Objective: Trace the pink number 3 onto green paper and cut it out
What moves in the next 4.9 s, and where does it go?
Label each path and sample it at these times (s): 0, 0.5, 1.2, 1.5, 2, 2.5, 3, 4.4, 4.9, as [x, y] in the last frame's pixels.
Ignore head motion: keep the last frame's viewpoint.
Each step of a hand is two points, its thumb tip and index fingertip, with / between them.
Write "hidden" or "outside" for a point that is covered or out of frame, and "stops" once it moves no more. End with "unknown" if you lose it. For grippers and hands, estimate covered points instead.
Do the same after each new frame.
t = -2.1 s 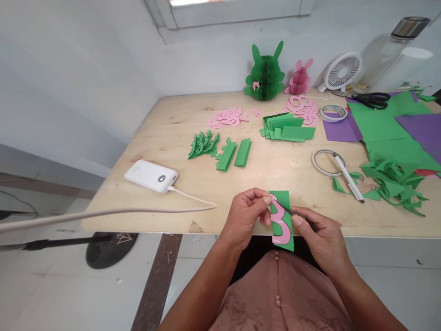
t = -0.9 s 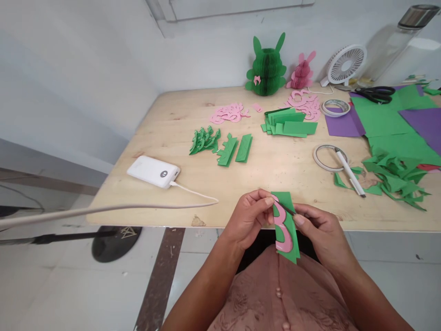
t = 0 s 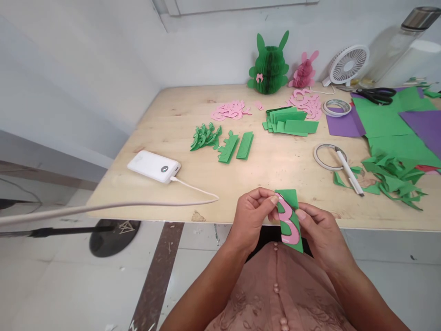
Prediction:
small blue-handled thread snips: [294, 209] [293, 203] [290, 197] stops
right hand: [292, 210]/[278, 203] [293, 209]/[280, 208] [292, 205]/[285, 215] [294, 205]/[283, 211] [295, 205]/[282, 210] [294, 206]/[283, 205] [294, 206]/[284, 212] stops

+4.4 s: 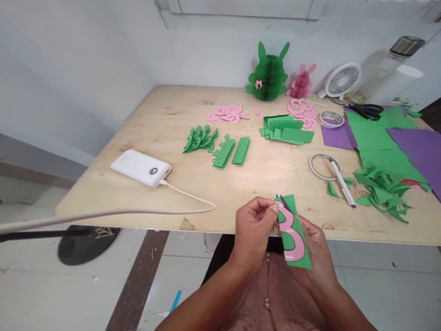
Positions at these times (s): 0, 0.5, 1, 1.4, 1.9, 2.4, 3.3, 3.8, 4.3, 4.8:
green paper with pink number 3 template: [291, 231] [292, 231] [291, 231] [291, 231] [290, 231] [286, 230] [280, 227] [275, 230] stops
right hand: [288, 217]/[277, 223] [292, 217]/[279, 224] [291, 215]/[279, 225] [292, 216]/[280, 224] [292, 214]/[285, 231] [292, 215]/[293, 238] [294, 215]/[299, 240] [294, 215]/[298, 237] [297, 213]/[295, 229] [294, 214]/[292, 227]

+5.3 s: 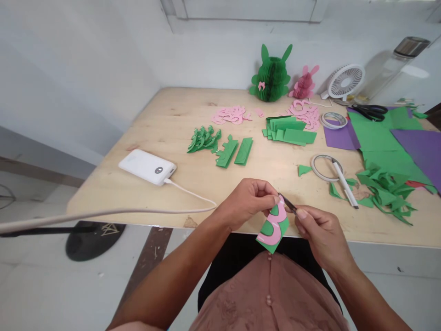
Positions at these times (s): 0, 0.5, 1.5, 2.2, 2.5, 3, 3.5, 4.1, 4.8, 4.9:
green paper with pink number 3 template: [274, 225] [276, 225] [280, 222] stops
small blue-handled thread snips: [292, 208] [296, 203] [301, 205] [301, 205] [300, 204] [299, 205] stops
right hand: [295, 211]/[296, 225] [301, 204]/[289, 209] [286, 209]/[288, 214] [287, 208]/[288, 215] [287, 209]/[287, 212] [285, 210]/[287, 214] [286, 210]/[288, 213] [284, 211]/[287, 218] [295, 211]/[287, 215] [302, 210]/[288, 216]

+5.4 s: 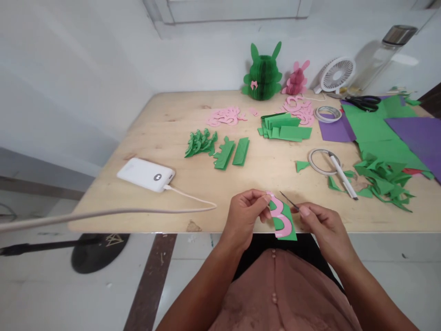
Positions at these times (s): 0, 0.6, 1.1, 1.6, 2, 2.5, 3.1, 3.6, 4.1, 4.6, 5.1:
green paper with pink number 3 template: [282, 218] [283, 220] [283, 218] [283, 218] [285, 218] [284, 220] [284, 223] [281, 219] [280, 221] [284, 226] [285, 227]
small blue-handled thread snips: [294, 205] [291, 203] [291, 203] [291, 202] [292, 202] [293, 203] [291, 205] [295, 204] [297, 215] [294, 207] [293, 206]
left hand: [274, 197]/[272, 202] [276, 198]/[274, 203] [277, 198]/[274, 205] [277, 198]/[275, 204] [278, 199]/[277, 204] [281, 206]/[279, 207] [285, 209]/[277, 214] [279, 207]/[271, 213] [277, 206]/[266, 212] [282, 212]/[271, 218] [284, 213]/[274, 220]
right hand: [298, 207]/[289, 216] [279, 207]/[282, 213] [280, 206]/[283, 214] [280, 207]/[283, 214] [281, 208]/[284, 214] [282, 208]/[286, 215] [281, 211]/[284, 218] [297, 207]/[288, 213] [299, 218]/[294, 229] [282, 214]/[282, 216] [280, 215]/[284, 221]

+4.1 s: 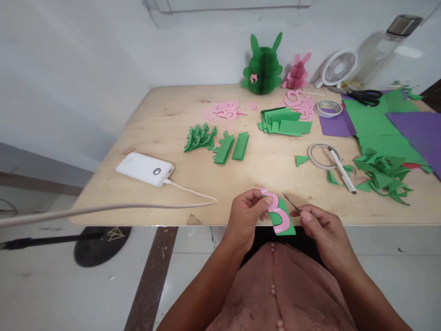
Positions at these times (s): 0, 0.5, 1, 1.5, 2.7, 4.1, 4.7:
green paper with pink number 3 template: [279, 213] [283, 218] [284, 219] [286, 218] [276, 203] [272, 197] [275, 197]
small blue-handled thread snips: [296, 208] [294, 200] [292, 199] [295, 200] [312, 211] [304, 199] [308, 200]
left hand: [276, 199]/[265, 205] [281, 205]/[270, 210] [283, 206]/[273, 213] [287, 209]/[280, 213] [273, 198]/[264, 208] [272, 196]/[265, 205] [275, 195]/[267, 204]
right hand: [298, 211]/[292, 222] [281, 207]/[281, 208] [280, 208]/[283, 213] [282, 207]/[285, 213] [318, 214]/[303, 221] [286, 207]/[294, 215] [289, 206]/[296, 216]

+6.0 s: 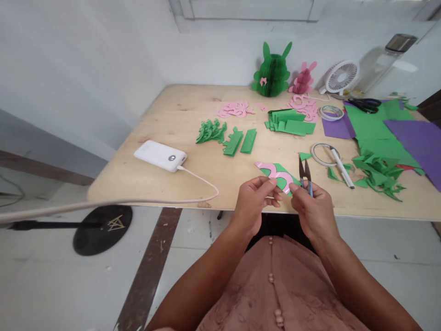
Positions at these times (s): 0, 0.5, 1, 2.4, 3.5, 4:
green paper with pink number 3 template: [278, 176] [276, 175] [276, 175] [275, 176] [263, 163] [261, 154]
small blue-handled thread snips: [305, 177] [303, 174] [302, 175] [302, 176] [298, 184] [286, 179]
left hand: [281, 179]/[277, 187] [287, 188]/[283, 194] [288, 188]/[281, 195] [286, 190]/[283, 193] [278, 169]/[274, 176] [279, 155]/[274, 164]
right hand: [289, 184]/[301, 196] [287, 181]/[299, 193] [287, 182]/[298, 192] [287, 182]/[298, 194] [304, 179]/[289, 188] [292, 175]/[277, 184]

